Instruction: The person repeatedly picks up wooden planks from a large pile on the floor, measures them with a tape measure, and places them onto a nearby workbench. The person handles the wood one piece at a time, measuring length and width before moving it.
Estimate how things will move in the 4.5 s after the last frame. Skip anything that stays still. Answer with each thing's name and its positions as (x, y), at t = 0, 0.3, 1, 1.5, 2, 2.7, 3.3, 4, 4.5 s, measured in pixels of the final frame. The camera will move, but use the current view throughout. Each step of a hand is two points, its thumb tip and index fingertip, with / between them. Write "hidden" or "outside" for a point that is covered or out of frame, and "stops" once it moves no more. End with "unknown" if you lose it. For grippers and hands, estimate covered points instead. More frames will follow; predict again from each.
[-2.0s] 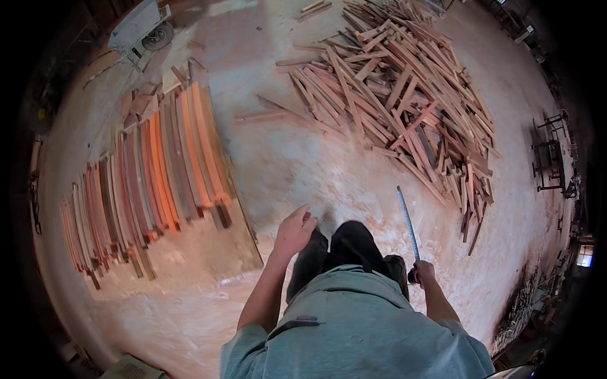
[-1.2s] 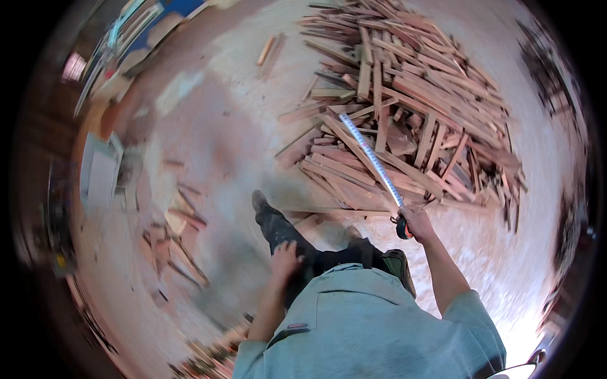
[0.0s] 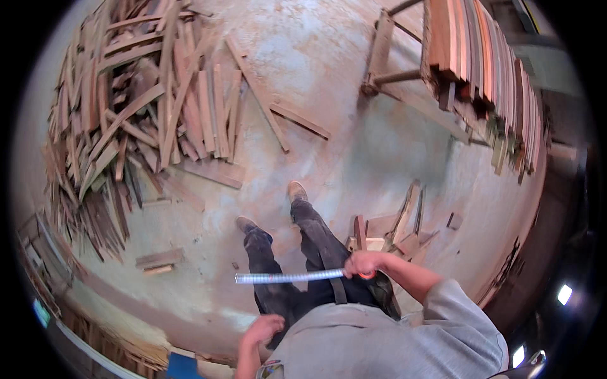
black and orange tape measure: (364, 274) (336, 245) (327, 147) (309, 181) (274, 182) (283, 153) (281, 148) (276, 150) (275, 149)
short reddish-brown plank: (300, 121) (300, 121) (301, 119) (285, 147) (221, 145) (207, 159) (204, 162) (197, 166) (196, 165)
left hand: (281, 322)/(282, 320) (269, 305)/(273, 306) (245, 176)/(246, 171) (268, 160)/(270, 156) (223, 154)/(223, 149) (207, 168)/(206, 160) (203, 170)/(204, 162) (190, 171)/(196, 164) (187, 170)/(195, 165)
right hand: (348, 275)/(350, 277) (327, 234)/(328, 241) (324, 141)/(324, 141) (302, 166)/(301, 172) (264, 167)/(263, 173) (273, 144)/(274, 144) (273, 140)/(274, 138) (267, 142)/(268, 141) (267, 141)/(267, 140)

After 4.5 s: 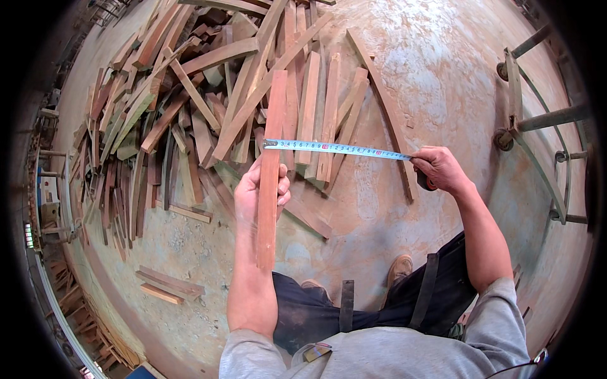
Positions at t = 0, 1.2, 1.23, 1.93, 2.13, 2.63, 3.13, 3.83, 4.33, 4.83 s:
black and orange tape measure: (425, 180) (411, 284) (418, 290) (447, 378) outside outside hidden outside outside (295, 316)
short reddish-brown plank: (270, 169) (218, 344) (214, 355) hidden hidden hidden hidden hidden hidden hidden
left hand: (254, 164)/(274, 158) (193, 336)/(207, 330) (192, 347)/(204, 342) unknown
right hand: (415, 162)/(413, 161) (397, 259)/(396, 268) (404, 267)/(403, 276) (390, 378)/(401, 373) outside outside unknown

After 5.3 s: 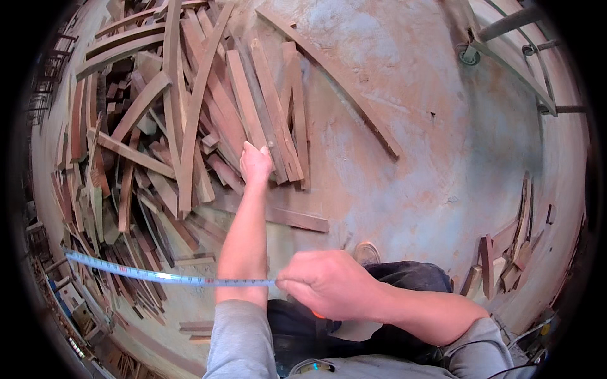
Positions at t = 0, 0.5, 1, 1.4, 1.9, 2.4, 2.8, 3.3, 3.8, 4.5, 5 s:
black and orange tape measure: (324, 316) (309, 273) (348, 196) (343, 177) (346, 169) (336, 176) (327, 171) (321, 150) (317, 168) (295, 210) (350, 246)
wide light-brown plank: (247, 109) (244, 146) (178, 182) (161, 213) (157, 208) (147, 244) (137, 262) (135, 341) (216, 298) (200, 337) (200, 337)
left hand: (265, 148)/(249, 148) (261, 182)/(257, 178) (225, 232)/(207, 215) (210, 244)/(191, 228) (211, 244)/(193, 227) (197, 261)/(200, 236) (193, 266)/(195, 239) (160, 316)/(158, 309) (225, 311)/(227, 316) (224, 217)/(217, 201) (287, 162)/(272, 162)
right hand: (286, 286)/(286, 284) (287, 249)/(288, 245) (326, 173)/(329, 170) (327, 159)/(327, 155) (331, 151)/(330, 146) (321, 157)/(320, 153) (311, 149)/(311, 145) (298, 123)/(303, 132) (296, 146)/(300, 152) (279, 165)/(275, 169) (349, 190)/(334, 196)

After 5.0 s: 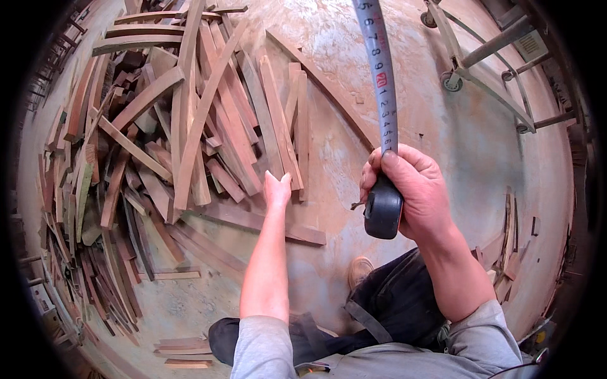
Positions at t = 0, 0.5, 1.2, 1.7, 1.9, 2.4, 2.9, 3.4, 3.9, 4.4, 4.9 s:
black and orange tape measure: (383, 208) (368, 189) (349, 198) (294, 278) (298, 273) (300, 267) (307, 269) (383, 159) (376, 175) (400, 222) (374, 276)
dark grey-brown plank: (264, 116) (270, 153) (289, 183) (336, 159) (352, 159) (366, 148) (389, 141) (406, 125) stops
long brown plank: (324, 83) (324, 83) (324, 83) (324, 83) (324, 83) (324, 83) (324, 83) (324, 83) (335, 94) (353, 152) (303, 206)
left hand: (287, 174)/(271, 174) (290, 224)/(295, 222) (298, 248)/(312, 231) (327, 246)/(333, 231) (343, 240)/(345, 226) (360, 213)/(341, 208) (397, 213)/(379, 194) (330, 242)/(322, 223) (298, 249)/(290, 234) (297, 215)/(301, 209) (304, 224)/(309, 224)
right hand: (381, 153)/(367, 161) (363, 130)/(350, 146) (336, 143)/(325, 156) (262, 244)/(263, 251) (268, 236)/(264, 241) (270, 227)/(266, 235) (275, 230)/(271, 233) (371, 137)/(368, 138) (373, 159)/(373, 160) (377, 195)/(381, 204) (358, 247)/(346, 255)

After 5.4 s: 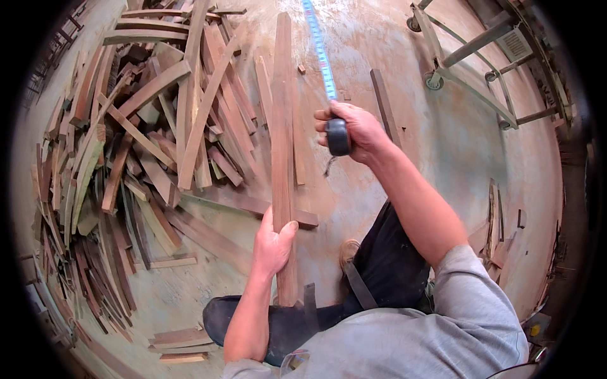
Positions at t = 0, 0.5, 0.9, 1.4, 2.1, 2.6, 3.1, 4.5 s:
black and orange tape measure: (338, 136) (314, 140) (298, 159) (319, 147) (313, 135) (311, 135) (310, 135) (317, 118)
long brown plank: (283, 161) (287, 128) (194, 110) (147, 126) (157, 125) (157, 125) (161, 119) (137, 200)
left hand: (295, 220)/(285, 201) (284, 224)/(257, 200) (267, 220)/(265, 210) (204, 222)/(183, 218) (204, 225)/(183, 218) (203, 225)/(181, 219) (203, 224)/(181, 219) (190, 238)/(213, 219)
right hand: (333, 99)/(324, 112) (309, 101)/(303, 112) (277, 116)/(265, 131) (301, 125)/(303, 130) (302, 120)/(300, 118) (300, 119)/(299, 116) (300, 120)/(298, 116) (315, 83)/(308, 89)

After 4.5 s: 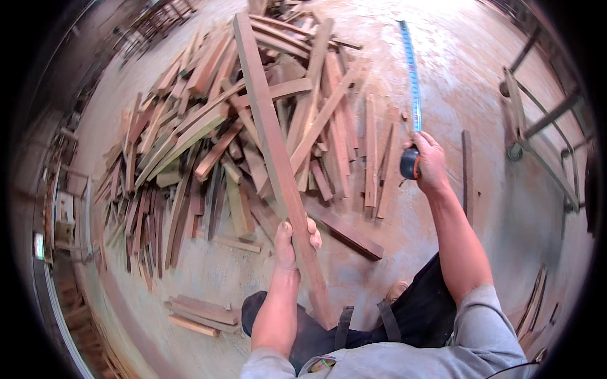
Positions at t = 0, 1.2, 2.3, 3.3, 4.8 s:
black and orange tape measure: (411, 163) (398, 169) (395, 177) (419, 190) (407, 191)
long brown plank: (279, 169) (221, 332) (198, 323) stops
long curved pinkish plank: (321, 121) (321, 121) (353, 135) (364, 151) (300, 159)
left hand: (282, 222)/(305, 215) (230, 332)/(231, 332) (316, 203)/(314, 202) (335, 226)/(332, 233) (274, 218)/(308, 218)
right hand: (415, 133)/(409, 137) (395, 139)/(390, 143) (398, 145)/(390, 151) (405, 168)/(404, 173) (397, 175)/(397, 174)

